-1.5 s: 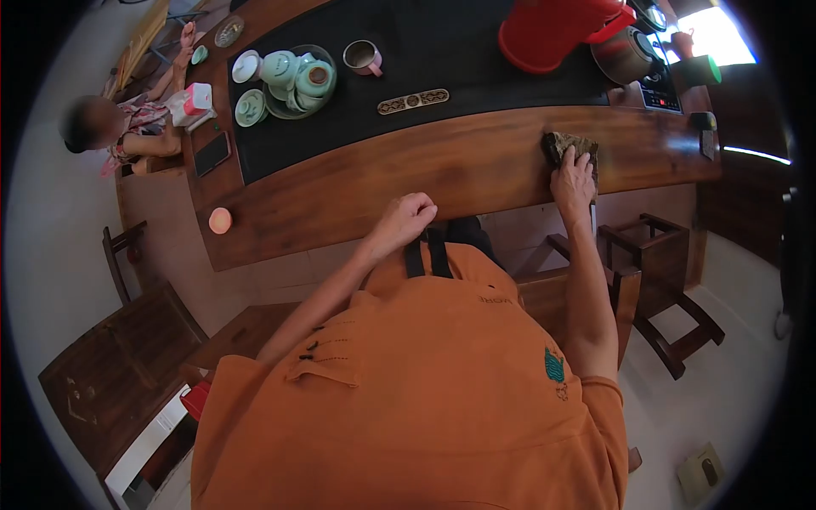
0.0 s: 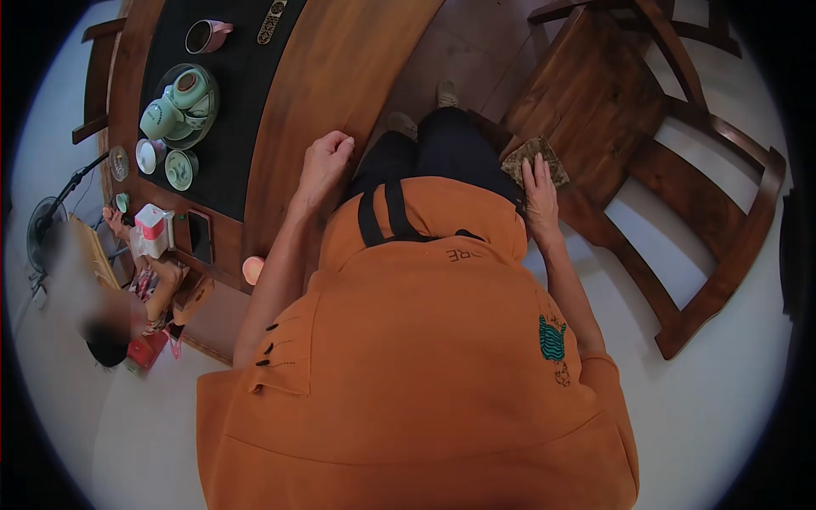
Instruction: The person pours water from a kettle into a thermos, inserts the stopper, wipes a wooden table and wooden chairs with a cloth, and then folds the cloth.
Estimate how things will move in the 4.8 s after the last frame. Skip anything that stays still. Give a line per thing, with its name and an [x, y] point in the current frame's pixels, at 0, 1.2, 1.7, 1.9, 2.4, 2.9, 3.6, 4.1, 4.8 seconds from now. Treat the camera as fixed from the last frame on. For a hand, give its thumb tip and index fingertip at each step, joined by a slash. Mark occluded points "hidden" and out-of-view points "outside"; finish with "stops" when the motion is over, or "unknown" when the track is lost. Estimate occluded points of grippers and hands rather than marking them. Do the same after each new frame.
olive-brown patterned cloth: [534, 163] [534, 159] [561, 194] [581, 213] [616, 236] [608, 218] [736, 284] [696, 332] [749, 263]
left hand: [349, 140]/[349, 147] [377, 135]/[369, 143] [540, 191]/[531, 187] [549, 202]/[537, 198] [563, 214]/[554, 208] [564, 207]/[554, 199] [578, 199]/[569, 190] [575, 197]/[569, 188] [564, 191]/[553, 184]
right hand: [532, 193]/[528, 158] [529, 184]/[521, 156] [553, 214]/[548, 193] [570, 231]/[572, 210] [602, 250]/[620, 236] [602, 234]/[617, 221] [725, 307]/[739, 292] [681, 353]/[698, 336] [743, 276]/[751, 268]

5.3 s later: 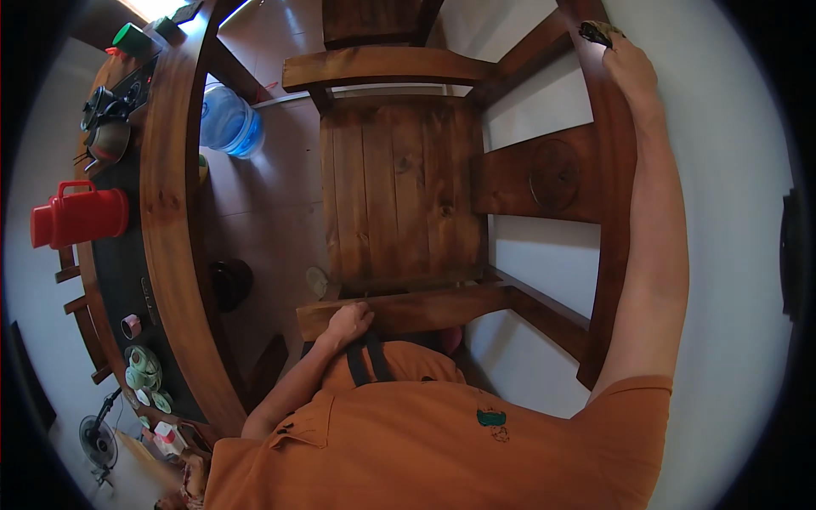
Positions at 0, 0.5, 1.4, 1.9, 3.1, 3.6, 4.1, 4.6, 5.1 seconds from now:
olive-brown patterned cloth: [598, 34] outside [438, 243] [482, 233] [443, 270] [376, 279] [358, 250] [417, 242] [432, 233]
left hand: [371, 313]/[366, 315] [369, 306]/[364, 309] [345, 281]/[340, 285] [349, 288]/[346, 289] [373, 290]/[372, 287] [342, 271]/[343, 270] [342, 261]/[342, 249] [380, 262]/[379, 255] [377, 262]/[375, 255]
right hand: [613, 48]/[611, 39] [583, 8]/[587, 0] [439, 241]/[443, 241] [480, 239]/[490, 229] [432, 265]/[443, 271] [373, 272]/[379, 284] [359, 241]/[356, 252] [426, 222]/[421, 242] [434, 229]/[450, 230]

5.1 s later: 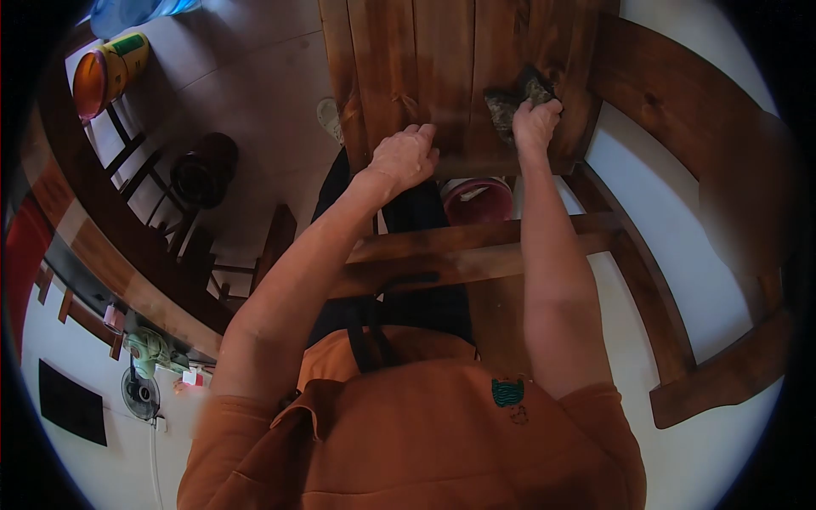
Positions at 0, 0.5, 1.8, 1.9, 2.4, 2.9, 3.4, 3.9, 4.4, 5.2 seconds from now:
olive-brown patterned cloth: [520, 102] [536, 68] [560, 46] [563, 43] [567, 26] outside outside outside outside [379, 25]
left hand: [434, 151]/[428, 135] [407, 151]/[402, 141] [388, 72]/[378, 75] [390, 65]/[378, 69] [391, 62]/[380, 63] [385, 64]/[384, 64] [387, 68]/[386, 65] [389, 68]/[390, 68] [388, 68]/[391, 67] [387, 137]/[378, 135]
right hand: [526, 99]/[548, 105] [537, 63]/[563, 70] [545, 58]/[570, 43] [554, 55]/[581, 46] [558, 28]/[579, 17] outside outside outside outside [390, 57]/[363, 29]

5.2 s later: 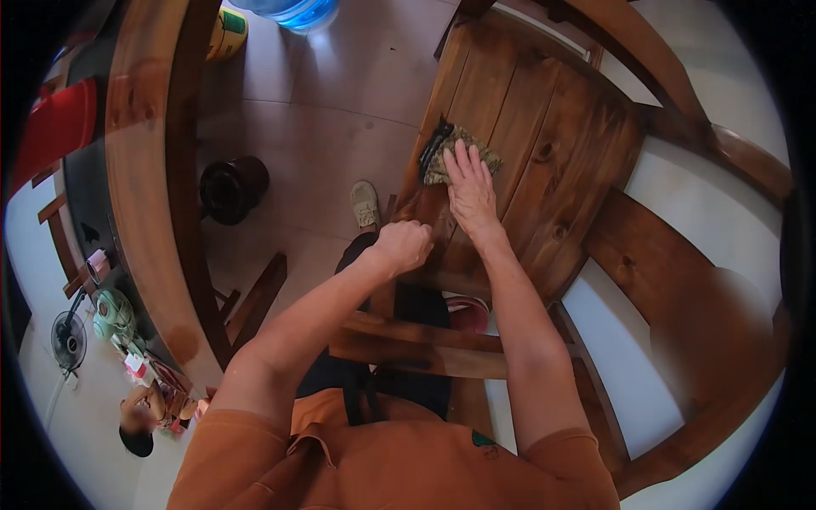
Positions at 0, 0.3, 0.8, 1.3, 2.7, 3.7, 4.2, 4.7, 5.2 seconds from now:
olive-brown patterned cloth: [458, 156] [422, 228] [468, 262] [346, 310] [398, 333] [378, 312] [382, 310] [402, 312] [470, 161]
left hand: [428, 244]/[420, 239] [414, 267]/[402, 264] [373, 309]/[359, 273] [354, 346]/[337, 306] [278, 355]/[272, 338] [204, 336]/[205, 330] [202, 330]/[206, 324] [197, 324]/[205, 316] [168, 192]/[182, 191]
right hand: [454, 183]/[446, 153] [424, 251]/[415, 228] [471, 283]/[473, 266] [359, 324]/[357, 304] [419, 354]/[413, 337] [387, 332]/[388, 313] [392, 331]/[392, 309] [396, 321]/[404, 311] [489, 171]/[491, 156]

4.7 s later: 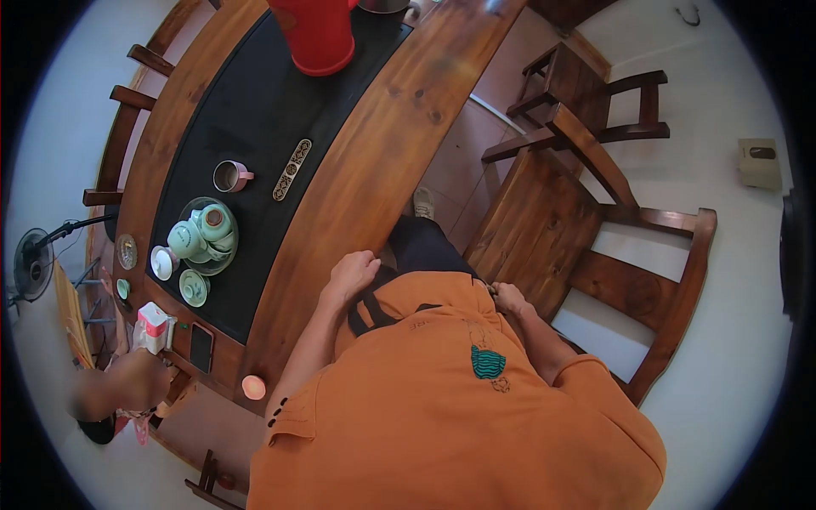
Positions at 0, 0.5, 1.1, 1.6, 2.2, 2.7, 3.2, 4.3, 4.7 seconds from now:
olive-brown patterned cloth: [493, 291] [544, 212] [589, 131] [573, 135] [574, 142] hidden hidden [585, 81] [605, 44]
left hand: [377, 261]/[372, 263] [447, 163]/[438, 167] [475, 103]/[466, 107] [483, 69]/[477, 75] [475, 55]/[470, 62] [473, 44]/[470, 50] outside/[526, 2] outside outside
right hand: [491, 296]/[492, 292] [553, 216]/[551, 212] [592, 143]/[595, 136] [575, 141]/[578, 137] [575, 145]/[577, 143] [589, 103]/[578, 115] [590, 88]/[588, 100] [578, 69]/[576, 75] [609, 45]/[607, 49]

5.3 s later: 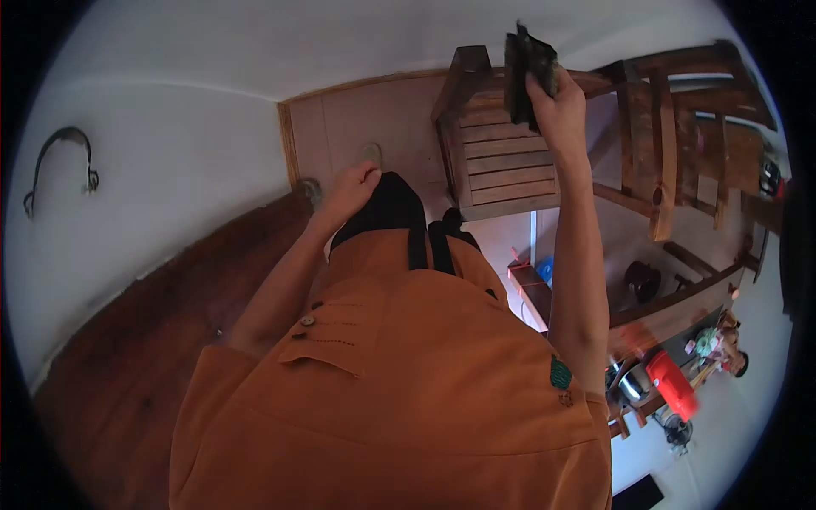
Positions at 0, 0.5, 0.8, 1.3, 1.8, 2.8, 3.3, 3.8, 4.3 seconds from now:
olive-brown patterned cloth: [528, 76] [474, 50] [464, 52] [494, 54] [548, 69] [520, 65] [661, 94] [625, 75] [586, 81]
left hand: [377, 173]/[376, 174] [319, 134]/[319, 137] [380, 92]/[381, 95] [453, 60]/[455, 57] [483, 68]/[486, 48] [476, 89]/[496, 59] [477, 90]/[498, 55] [474, 93]/[483, 55] [478, 88]/[485, 53]
right hand: [530, 77]/[532, 72] [475, 68]/[488, 56] [473, 84]/[475, 45] [507, 79]/[506, 47] [556, 93]/[559, 70] [515, 87]/[531, 69] [651, 95]/[661, 94] [631, 92]/[638, 72] [590, 100]/[601, 74]

